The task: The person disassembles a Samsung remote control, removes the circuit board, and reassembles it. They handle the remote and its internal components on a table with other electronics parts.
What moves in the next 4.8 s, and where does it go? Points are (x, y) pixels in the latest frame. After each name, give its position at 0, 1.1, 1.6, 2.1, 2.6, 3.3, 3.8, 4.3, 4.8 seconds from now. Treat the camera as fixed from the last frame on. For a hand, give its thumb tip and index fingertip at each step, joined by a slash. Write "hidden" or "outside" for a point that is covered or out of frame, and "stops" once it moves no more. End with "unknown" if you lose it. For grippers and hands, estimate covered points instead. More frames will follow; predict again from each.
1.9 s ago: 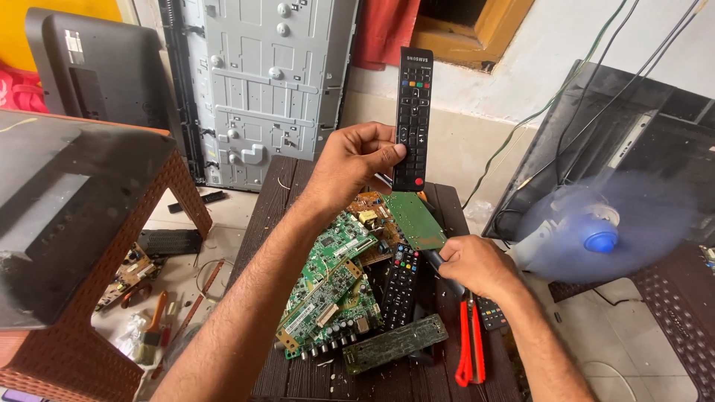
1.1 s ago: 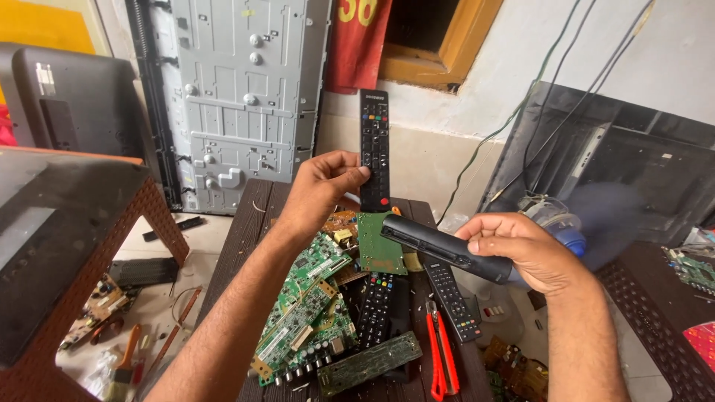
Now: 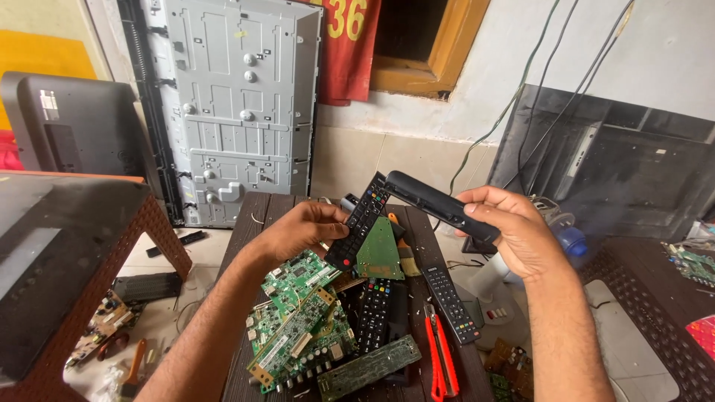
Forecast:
Samsung remote front panel with buttons: (360, 220) (333, 287) (313, 287) stops
black remote back shell: (442, 207) (410, 246) (438, 226) (431, 196) (348, 164) (346, 171) (369, 186) (386, 200) (361, 221)
long green and orange remote circuit board: (370, 367) (370, 367) (370, 367) (370, 367) (370, 367) (382, 364) (435, 232) (460, 165) (445, 175)
left hand: (346, 231)/(348, 232) (329, 281)/(333, 276) (342, 252)/(340, 247) (430, 217)/(428, 199) (320, 142)/(351, 166) (335, 197)/(354, 157) (359, 216)/(378, 172) (390, 223)/(401, 187) (331, 160)/(376, 203)
right hand: (462, 210)/(457, 199) (441, 207)/(433, 201) (468, 193)/(452, 184) (479, 176)/(465, 168) (394, 300)/(387, 290) (383, 380)/(376, 347) (475, 237)/(464, 221) (484, 196)/(471, 168) (455, 189)/(424, 176)

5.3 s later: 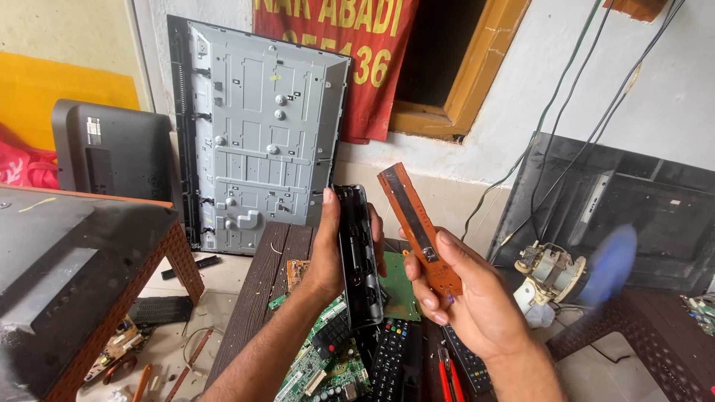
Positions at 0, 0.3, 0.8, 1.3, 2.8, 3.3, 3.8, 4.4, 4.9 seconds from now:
long green and orange remote circuit board: (420, 232) (417, 235) (412, 237) (401, 241) (382, 249) (379, 247) (380, 235) (372, 234) (378, 241)
left hand: (327, 189)/(377, 244) (332, 195)/(379, 248) (331, 194)/(379, 246) (328, 195)/(375, 244) (360, 221)/(368, 256) (379, 243)/(368, 254) (393, 259)/(374, 247) (384, 258)/(370, 248) (393, 252)/(367, 252)
right hand: (439, 238)/(401, 225) (440, 237)/(396, 224) (435, 244)/(393, 231) (414, 254)/(389, 237) (373, 273)/(389, 222) (370, 280)/(386, 221) (368, 281)/(385, 219) (363, 289)/(377, 225) (365, 294)/(382, 230)

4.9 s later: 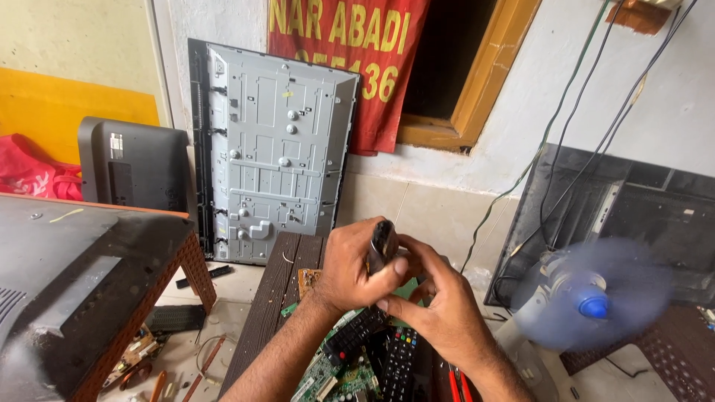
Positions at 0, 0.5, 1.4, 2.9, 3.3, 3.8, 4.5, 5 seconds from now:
Samsung remote front panel with buttons: (359, 331) (359, 331) (359, 331) (354, 334) (362, 325) (400, 310) (403, 298) (401, 305)
black remote back shell: (378, 255) (358, 263) (364, 265) (338, 259) (334, 254) (358, 266) (378, 280) (383, 284)
long green and orange remote circuit board: (390, 248) (367, 259) (368, 262) (342, 254) (338, 250) (362, 261) (384, 274) (389, 278)
left hand: (404, 259)/(378, 259) (356, 217)/(380, 237) (359, 211)/(381, 223) (323, 197)/(340, 216) (320, 192)/(337, 216) (356, 204)/(371, 234) (388, 217)/(399, 256) (395, 220)/(395, 260)
right hand: (377, 300)/(392, 238) (383, 285)/(390, 249) (377, 280)/(385, 309) (386, 331)/(371, 309) (391, 317)/(375, 298) (434, 287)/(397, 265) (443, 281)/(398, 254) (441, 279)/(395, 257)

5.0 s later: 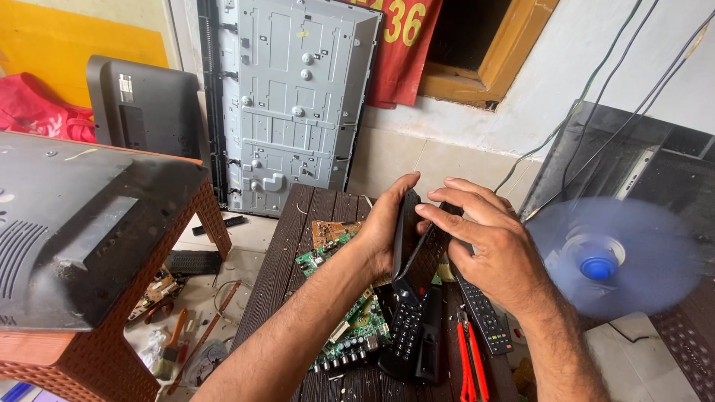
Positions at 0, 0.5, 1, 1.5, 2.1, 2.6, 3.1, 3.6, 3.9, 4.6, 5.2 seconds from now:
Samsung remote front panel with buttons: (426, 255) (428, 248) (446, 250) (456, 241) (486, 226) (507, 217) (511, 220) (501, 184) (462, 194) (426, 189) (428, 192)
black remote back shell: (402, 237) (404, 233) (402, 238) (393, 235) (405, 251) (409, 259) (424, 267) (418, 237) (408, 221) (407, 217) (413, 207)
long green and orange remote circuit board: (409, 231) (411, 227) (407, 234) (397, 234) (410, 249) (413, 259) (431, 264) hidden hidden hidden hidden
left hand: (418, 172)/(417, 213) (417, 168)/(426, 207) (418, 172)/(433, 205) (422, 182)/(438, 196) (428, 238)/(453, 250) (431, 247)/(467, 269) (437, 277)/(484, 300) (447, 222)/(462, 224) (436, 184)/(439, 190) (447, 191)/(439, 180) (445, 206)/(437, 198)
right hand: (464, 234)/(419, 208) (473, 237)/(427, 206) (467, 240)/(439, 202) (472, 235)/(452, 199) (498, 214)/(477, 187) (515, 209)/(503, 176) (518, 211)/(505, 175) (489, 215)/(509, 168) (449, 238)/(456, 184) (424, 242)/(424, 215) (427, 240)/(430, 186)

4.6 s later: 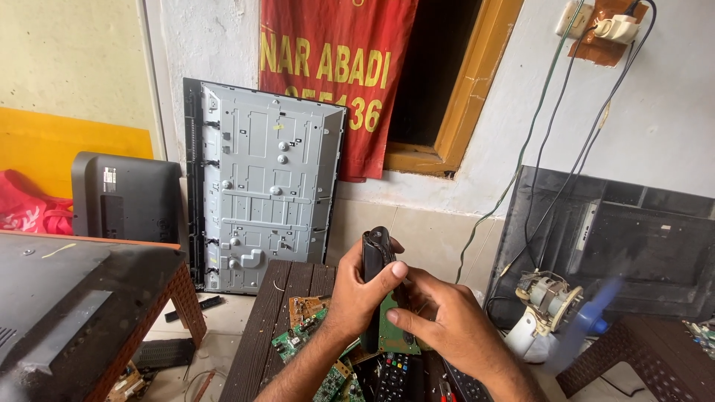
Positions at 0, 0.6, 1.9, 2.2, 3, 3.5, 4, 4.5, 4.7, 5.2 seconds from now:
Samsung remote front panel with buttons: (388, 262) (386, 267) (380, 275) (375, 265) (361, 274) (353, 281) (347, 284) (364, 270) (391, 253) (429, 262)
black remote back shell: (371, 290) (372, 282) (370, 291) (364, 281) (349, 292) (341, 296) (337, 295) (354, 296) (351, 290) (351, 288)
left hand: (403, 265)/(398, 253) (397, 281)/(395, 271) (393, 287)/(394, 268) (381, 277)/(390, 264) (325, 234)/(347, 251) (323, 235)/(348, 249) (323, 232)/(352, 249) (334, 229)/(364, 254) (323, 226)/(363, 247) (321, 223)/(363, 244)
right hand: (390, 313)/(389, 286) (393, 311)/(391, 259) (386, 307)/(384, 266) (387, 314)/(386, 264) (385, 298)/(387, 278) (393, 306)/(378, 284) (384, 316)/(376, 281) (380, 308)/(385, 270) (416, 280)/(389, 268) (416, 310)/(397, 284)

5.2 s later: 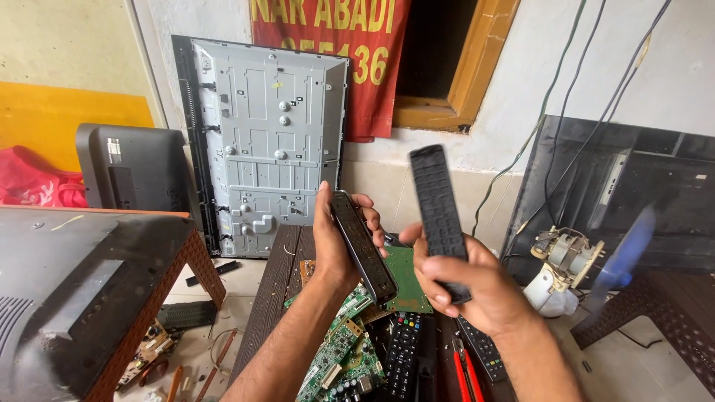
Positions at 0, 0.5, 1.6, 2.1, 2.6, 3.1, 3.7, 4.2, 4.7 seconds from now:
Samsung remote front panel with buttons: (439, 221) (388, 259) (692, 238) (446, 264) (429, 262) (444, 252) (447, 245) (410, 242) (418, 243)
black remote back shell: (359, 250) (351, 249) (387, 249) (416, 279) (411, 271) (415, 265) (390, 241) (375, 253) (372, 248)
long green and orange remote circuit board: (363, 246) (357, 247) (502, 222) (477, 235) (450, 248) (423, 261) (388, 235) (361, 215) (368, 217)
left hand: (324, 184)/(369, 205) (320, 182)/(365, 206) (410, 269)/(412, 247) (449, 297)/(445, 248) (440, 289)/(437, 237) (454, 286)/(443, 259) (421, 255)/(415, 245) (368, 225)/(378, 205) (378, 229)/(386, 213)
right hand: (425, 271)/(405, 245) (389, 295)/(380, 270) (600, 219)/(603, 223) (469, 274)/(471, 267) (439, 271)/(436, 271) (431, 274)/(439, 294) (430, 265)/(421, 259) (402, 265)/(403, 253) (400, 276)/(401, 258)

